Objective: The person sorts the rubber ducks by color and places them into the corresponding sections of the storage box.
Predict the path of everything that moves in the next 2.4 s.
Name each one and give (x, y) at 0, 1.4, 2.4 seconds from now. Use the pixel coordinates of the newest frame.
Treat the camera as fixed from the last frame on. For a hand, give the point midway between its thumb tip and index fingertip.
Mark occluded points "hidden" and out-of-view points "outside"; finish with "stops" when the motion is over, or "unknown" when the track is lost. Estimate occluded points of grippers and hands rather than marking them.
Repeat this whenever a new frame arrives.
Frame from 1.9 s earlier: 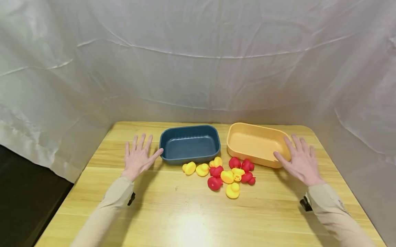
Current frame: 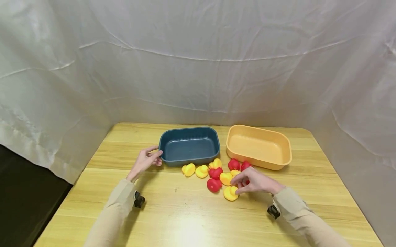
yellow rubber duck: (231, 193) (226, 176) (207, 149)
right hand: (233, 190) (228, 172) (208, 147)

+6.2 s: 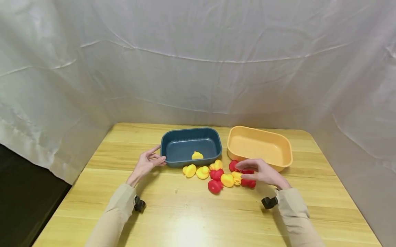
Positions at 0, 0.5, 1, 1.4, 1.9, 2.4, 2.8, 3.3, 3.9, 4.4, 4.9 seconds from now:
yellow rubber duck: (237, 178) (237, 178) (238, 180) (238, 180) (238, 181) (239, 177) (237, 174) (231, 170) (222, 161) (213, 152) (204, 148)
right hand: (239, 172) (237, 176) (238, 178) (238, 180) (238, 181) (239, 176) (238, 173) (233, 168) (225, 159) (216, 152) (206, 148)

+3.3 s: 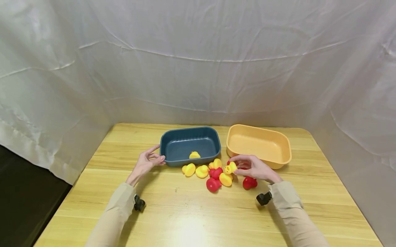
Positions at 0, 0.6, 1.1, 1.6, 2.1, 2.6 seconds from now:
yellow rubber duck: (230, 168) (221, 160) (212, 151) (203, 147) (196, 146) (187, 145)
right hand: (232, 167) (224, 158) (214, 151) (205, 147) (197, 145) (188, 145)

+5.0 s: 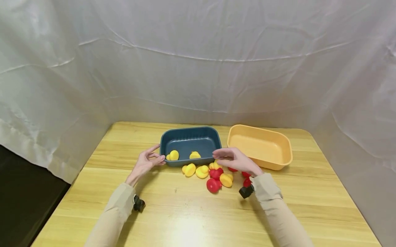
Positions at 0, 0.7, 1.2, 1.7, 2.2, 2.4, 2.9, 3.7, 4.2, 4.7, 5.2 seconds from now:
yellow rubber duck: (226, 180) (226, 180) (226, 180) (226, 180) (226, 180) (226, 180) (227, 180) (227, 177) (226, 170) (220, 162) (214, 152)
right hand: (216, 158) (231, 175) (230, 178) (230, 179) (229, 180) (229, 180) (229, 180) (230, 177) (229, 170) (223, 162) (217, 153)

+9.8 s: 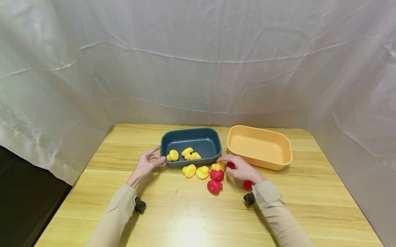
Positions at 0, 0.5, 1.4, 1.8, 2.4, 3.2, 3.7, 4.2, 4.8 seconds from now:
yellow rubber duck: (218, 167) (224, 172) (228, 177) (228, 177) (226, 174) (223, 165) (219, 157) (216, 151) (213, 147)
right hand: (223, 165) (225, 168) (229, 175) (228, 176) (227, 172) (224, 165) (221, 157) (218, 150) (215, 146)

